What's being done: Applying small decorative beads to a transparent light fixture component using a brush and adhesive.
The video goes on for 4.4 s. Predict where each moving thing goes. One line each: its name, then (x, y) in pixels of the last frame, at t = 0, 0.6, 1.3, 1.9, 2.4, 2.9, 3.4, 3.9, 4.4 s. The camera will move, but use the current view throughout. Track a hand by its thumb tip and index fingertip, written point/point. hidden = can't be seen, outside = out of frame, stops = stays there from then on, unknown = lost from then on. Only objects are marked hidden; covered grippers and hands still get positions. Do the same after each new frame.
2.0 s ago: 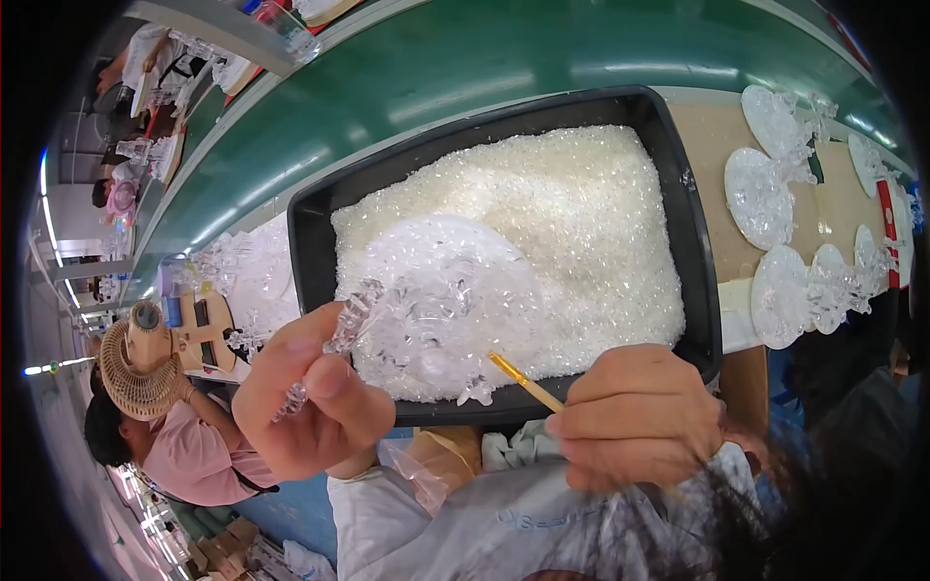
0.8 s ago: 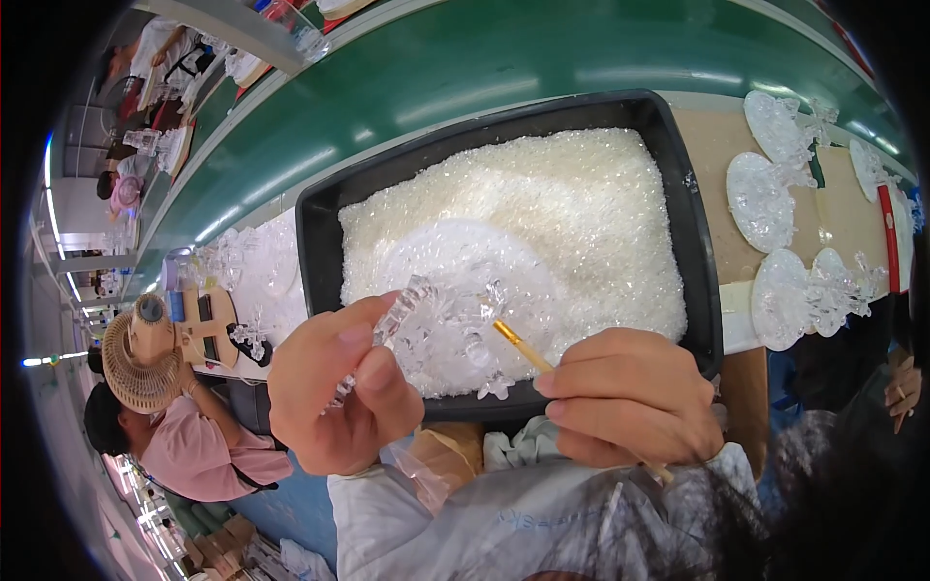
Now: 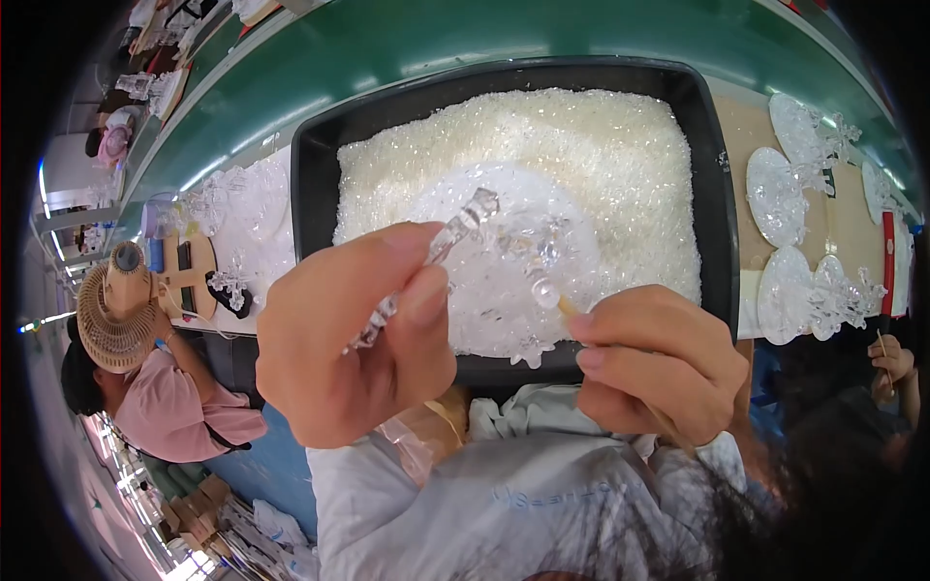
small wooden brush with gold ferrule: (610, 356) (596, 328) (614, 351) (670, 354) (648, 344) hidden hidden hidden hidden
clear ornament on round white base: (494, 261) (499, 282) (496, 276) (489, 280) (484, 263) (527, 324) (527, 324) (521, 325) (510, 318)
left hand: (417, 257)/(391, 238) (447, 239)/(408, 203) (411, 239)/(381, 228) (414, 318)/(386, 282) (415, 359)/(389, 254) (527, 289)/(493, 277) (525, 287)/(491, 275) (519, 279)/(482, 274) (510, 230)/(490, 227)
right hand: (583, 365)/(595, 346) (585, 353)/(602, 332) (590, 372)/(615, 364) (662, 353)/(673, 362) (631, 353)/(645, 348) (692, 361)/(703, 338) (695, 353)/(705, 325) (695, 376)/(701, 338) (708, 383)/(720, 352)

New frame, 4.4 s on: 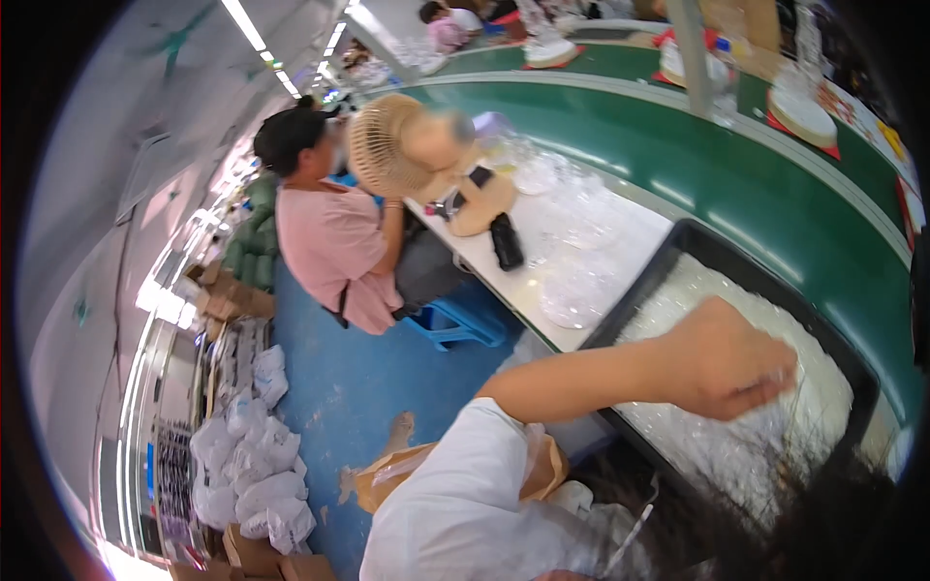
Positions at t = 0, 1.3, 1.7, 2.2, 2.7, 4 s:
small wooden brush with gold ferrule: hidden (752, 504) (747, 502) (748, 500) (744, 499) (758, 449)
clear ornament on round white base: (741, 428) (751, 376) (747, 377) (759, 383) (762, 384) (725, 433)
left hand: (775, 385)/(773, 376) (751, 313)/(746, 299) (745, 319)/(740, 305) (752, 346)/(755, 329) (758, 352)/(761, 334) (773, 372)/(778, 359)
right hand: (772, 544)/(787, 532) (748, 499)/(754, 495) (740, 502)/(748, 495) (733, 498)/(746, 494) (728, 497)/(741, 493) (756, 478)/(760, 475)

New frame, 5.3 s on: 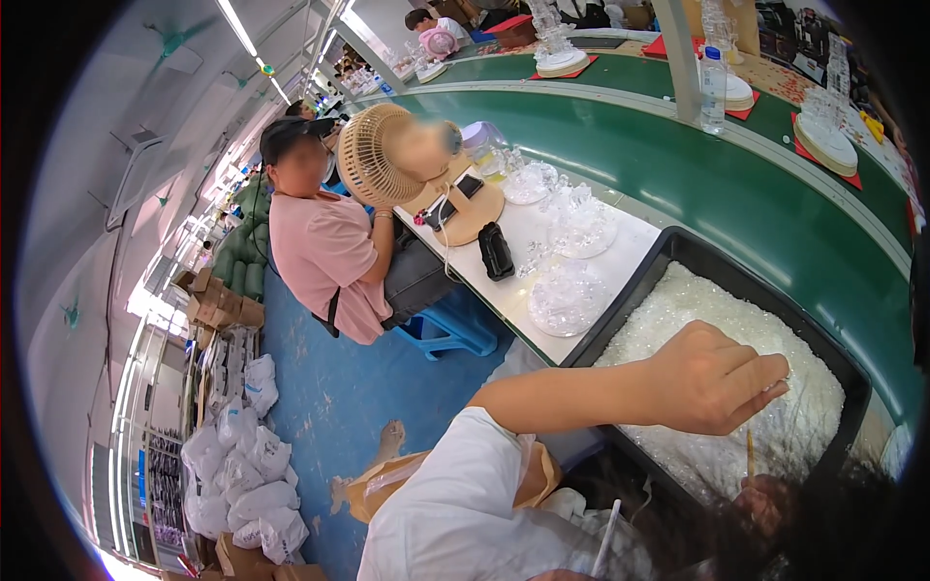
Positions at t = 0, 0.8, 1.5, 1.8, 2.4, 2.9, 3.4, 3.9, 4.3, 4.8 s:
small wooden brush with gold ferrule: (751, 468) (757, 477) hidden hidden (732, 505) (721, 509) (717, 514) (725, 506) (739, 511) (730, 509)
clear ornament on round white base: (719, 443) (725, 442) (748, 417) (747, 416) (742, 365) (735, 373) (739, 374) (738, 380) (748, 385) (737, 374)
left hand: (767, 382)/(774, 369) (777, 385)/(777, 369) (767, 375)/(766, 356) (771, 369)/(771, 354) (712, 290)/(705, 286) (692, 334)/(686, 305) (686, 383)/(687, 337) (685, 394)/(685, 349) (711, 389)/(704, 352) (708, 292)/(703, 287)
right hand: (751, 493)/(757, 484) (743, 511)/(744, 513) unknown

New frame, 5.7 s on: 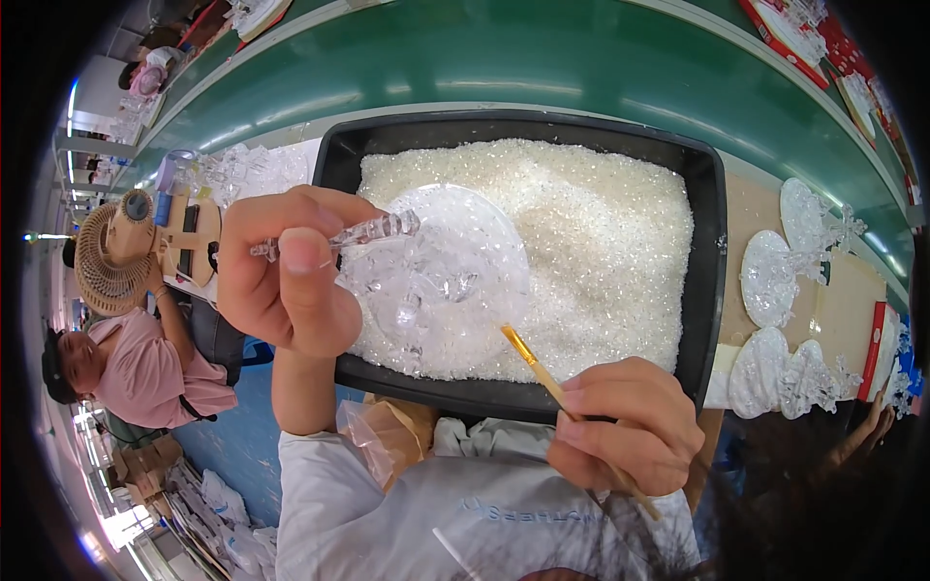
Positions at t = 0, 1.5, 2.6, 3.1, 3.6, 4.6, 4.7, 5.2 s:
small wooden brush with gold ferrule: (573, 413) (621, 372) (574, 403) (577, 418) (575, 422) (560, 419) (560, 421) (590, 422)
clear ornament on round white base: (432, 273) (438, 300) (419, 274) (420, 279) (420, 282) (426, 330) (431, 329) (437, 316)
left hand: (291, 243)/(311, 220) (392, 218)/(389, 221) (291, 231)/(315, 217) (290, 288)/(308, 261) (297, 323)/(309, 273) (368, 414)/(355, 365) (371, 421)/(356, 371) (375, 370)/(367, 337)
right hand: (545, 424)/(565, 416) (628, 406)/(640, 415) (554, 408)/(567, 416) (556, 426)/(570, 436) (556, 429)/(573, 439) (544, 413)/(557, 425) (544, 417)/(557, 428) (564, 444)/(589, 449)

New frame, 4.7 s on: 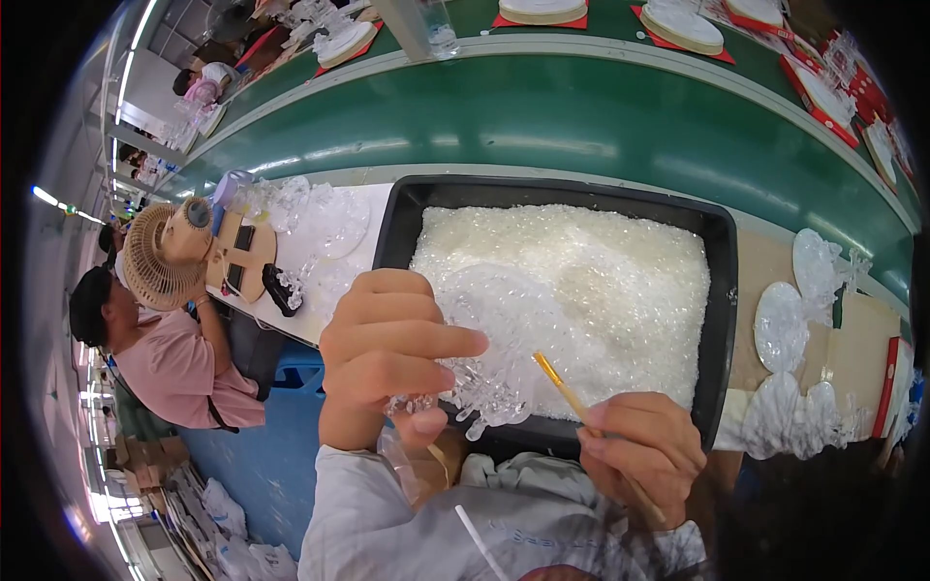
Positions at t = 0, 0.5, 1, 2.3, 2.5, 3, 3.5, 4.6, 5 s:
small wooden brush with gold ferrule: (596, 433) (621, 435) (636, 389) (610, 413) (617, 413) (634, 421) (582, 449) (565, 439) (555, 434)
clear ornament on round white base: (487, 356) (497, 342) (310, 103) (371, 177) stops
clear ornament on round white base: (331, 219) (331, 219) (331, 219) (302, 266) (272, 280) (517, 293) (536, 318) (551, 316) (554, 311)
left hand: (448, 408)/(439, 367) (457, 367)/(451, 342) (445, 1)/(431, 12) (299, 255)/(280, 238) (287, 224)/(274, 208) (475, 226)/(472, 208) (483, 265)/(486, 221) (484, 281)/(491, 256) (493, 280)/(501, 264)
right hand: (582, 431)/(594, 435) (597, 457)/(619, 455) (640, 437)/(656, 432) (606, 449)/(611, 445) (639, 425)/(647, 415) (630, 429)/(650, 427) (565, 458)/(585, 450) (539, 452)/(570, 438) (556, 438)/(554, 429)

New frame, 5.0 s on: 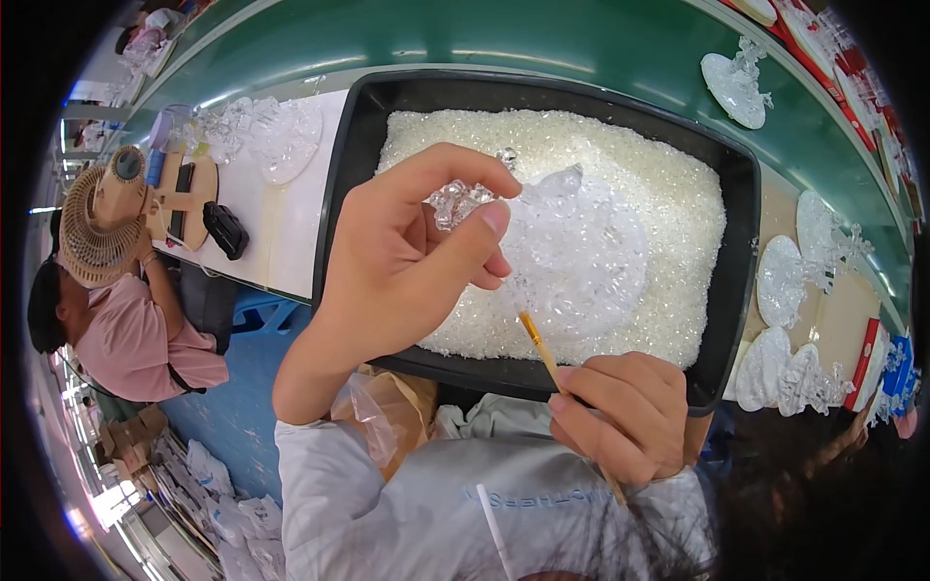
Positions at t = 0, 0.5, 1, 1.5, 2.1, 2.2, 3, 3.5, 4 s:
small wooden brush with gold ferrule: (568, 401) (572, 408) (557, 401) (574, 388) (592, 373) (589, 397) (523, 385) (519, 387) (511, 388)
clear ornament on round white base: (558, 247) (559, 256) (533, 250) (518, 225) (546, 212) (465, 192) (498, 208) stops
left hand: (500, 214)/(508, 192) (504, 220)/(512, 199) (486, 222)/(493, 203) (489, 176)/(488, 169) (492, 170)/(482, 162) (416, 152)/(409, 145) (411, 211)/(416, 187) (399, 188)/(404, 170) (380, 149)/(400, 150)
right hand: (567, 403)/(570, 398) (571, 407)/(570, 406) (562, 432)/(564, 429) (583, 426)/(603, 405) (591, 434)/(604, 421) (562, 430)/(597, 422) (527, 395)/(528, 379) (525, 406)/(525, 383) (515, 406)/(518, 384)

